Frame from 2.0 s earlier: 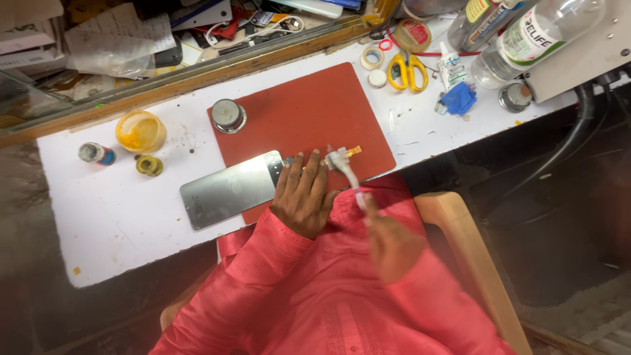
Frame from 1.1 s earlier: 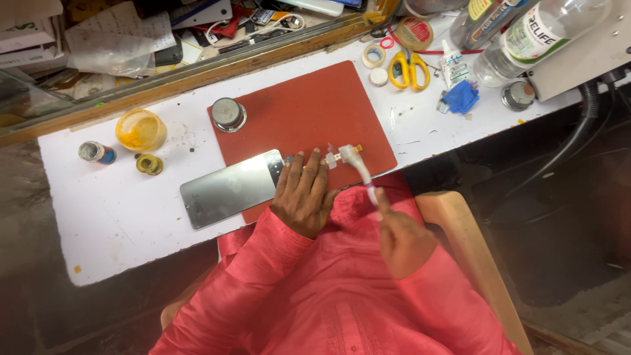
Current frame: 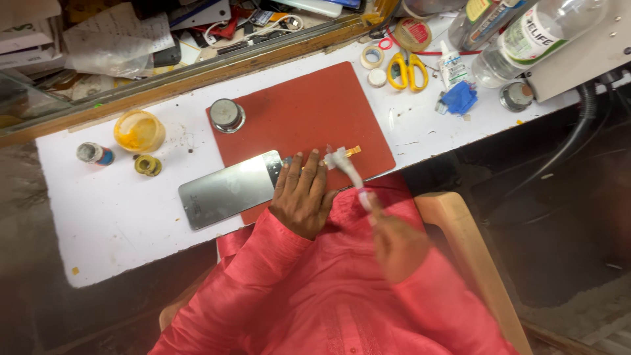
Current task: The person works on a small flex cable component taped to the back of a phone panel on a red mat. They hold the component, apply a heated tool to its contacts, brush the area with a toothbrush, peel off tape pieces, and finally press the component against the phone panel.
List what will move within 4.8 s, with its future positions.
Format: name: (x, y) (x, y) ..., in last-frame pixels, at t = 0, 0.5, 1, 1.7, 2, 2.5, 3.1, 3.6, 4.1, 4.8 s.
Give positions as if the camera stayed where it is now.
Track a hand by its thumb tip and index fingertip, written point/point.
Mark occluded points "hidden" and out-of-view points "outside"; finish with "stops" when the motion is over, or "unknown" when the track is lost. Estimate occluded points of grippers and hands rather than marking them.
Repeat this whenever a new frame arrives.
purple and white toothbrush: (362, 194) (346, 199) (426, 103) (427, 108) stops
left hand: (333, 186)/(320, 161) (334, 185)/(320, 161) (333, 185)/(319, 162) (338, 186)/(328, 157) (341, 186)/(329, 158) (340, 186)/(329, 158) (341, 187)/(336, 156) stops
right hand: (373, 233)/(367, 200) (368, 231)/(360, 204) (425, 121)/(432, 100) (355, 144)/(351, 141) (353, 136)/(349, 139) (344, 143)/(349, 138) (347, 145)/(349, 141) (341, 144)/(347, 140) (345, 152)/(348, 147) (347, 154)/(349, 140)

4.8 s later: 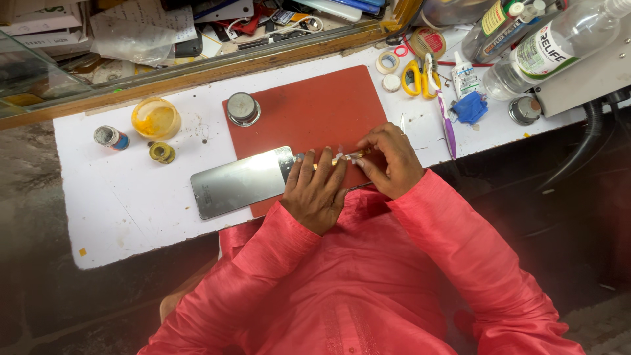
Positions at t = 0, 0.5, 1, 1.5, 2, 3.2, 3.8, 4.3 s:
small translucent tape piece: (353, 157) (353, 160) (352, 163) (378, 147) (382, 108) stops
right hand: (354, 157)/(356, 144) (352, 158)/(352, 152) (356, 169)/(355, 161) (380, 138)/(377, 132) (365, 95)/(367, 91) (348, 147)/(342, 149) (342, 150)/(345, 147) (339, 152)/(343, 146)

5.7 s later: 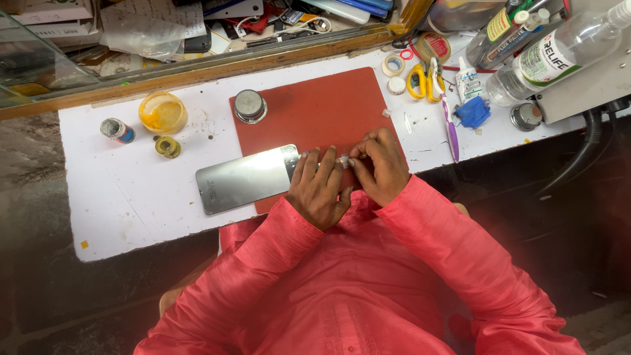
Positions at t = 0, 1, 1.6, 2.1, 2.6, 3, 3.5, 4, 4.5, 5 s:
small translucent tape piece: (344, 161) (343, 163) (345, 165) (345, 163) (344, 164) (347, 162) (394, 135) (392, 132) hidden hidden
left hand: (344, 186)/(336, 160) (346, 187)/(337, 161) (347, 188)/(338, 163) (346, 186)/(338, 162) (346, 186)/(337, 162) (344, 186)/(337, 162) (341, 183)/(336, 163) (342, 187)/(335, 162) (330, 177)/(332, 153) (332, 152)/(332, 131)
right hand: (349, 157)/(352, 151) (347, 161)/(349, 157) (351, 167)/(352, 161) (352, 168)/(353, 157) (349, 167)/(351, 161) (357, 171)/(356, 167) (393, 129)/(392, 130) (387, 127)/(392, 125) (367, 160)/(368, 143) (357, 144)/(358, 134)

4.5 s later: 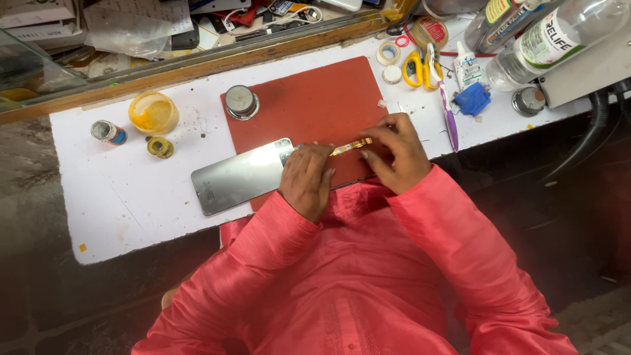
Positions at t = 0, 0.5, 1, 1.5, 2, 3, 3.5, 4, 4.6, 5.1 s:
left hand: (329, 171)/(331, 146) (331, 145)/(330, 124) (329, 142)/(316, 120) (330, 143)/(316, 123) (334, 154)/(328, 137) (328, 146)/(324, 149) (327, 144)/(324, 148) (345, 151)/(337, 141) (331, 149)/(331, 140) (332, 154)/(331, 143)
right hand: (367, 152)/(367, 135) (356, 136)/(357, 126) (355, 131)/(366, 111) (357, 131)/(368, 115) (359, 133)/(351, 125) (354, 140)/(353, 145) (352, 137)/(351, 145) (352, 141)/(351, 145) (354, 139)/(351, 133) (358, 143)/(356, 134)

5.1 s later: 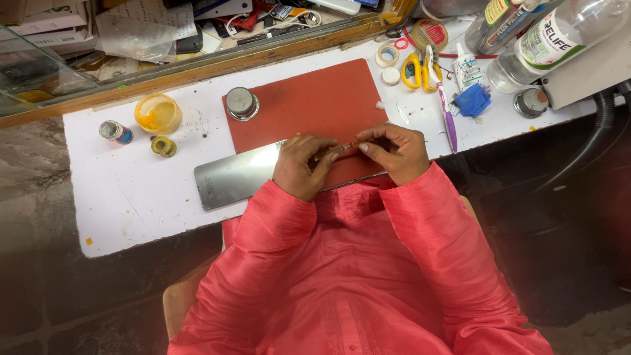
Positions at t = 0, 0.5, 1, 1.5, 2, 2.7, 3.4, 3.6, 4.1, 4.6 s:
small translucent tape piece: (388, 124) (388, 124) (388, 124) (389, 124) (395, 119) (358, 150) (348, 148) stops
right hand: (361, 146)/(359, 137) (364, 142)/(361, 134) (422, 121)/(430, 111) (392, 127)/(397, 120) (398, 113)/(398, 114) (363, 151)/(368, 146) (356, 146)/(355, 141) (356, 147)/(356, 143) (357, 147)/(357, 142) (354, 147)/(352, 139)

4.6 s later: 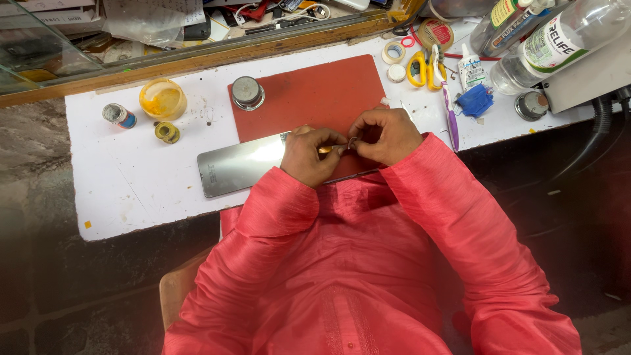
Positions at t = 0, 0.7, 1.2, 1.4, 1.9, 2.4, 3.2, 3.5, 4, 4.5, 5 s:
right hand: (355, 144)/(353, 136) (360, 137)/(354, 131) (358, 146)/(356, 140) (356, 146)/(355, 139) (357, 144)/(353, 137) (358, 140)/(351, 136) (354, 141)/(363, 127) (357, 145)/(353, 141) (356, 146)/(354, 140) (357, 148)/(354, 143) (352, 136)/(347, 136)

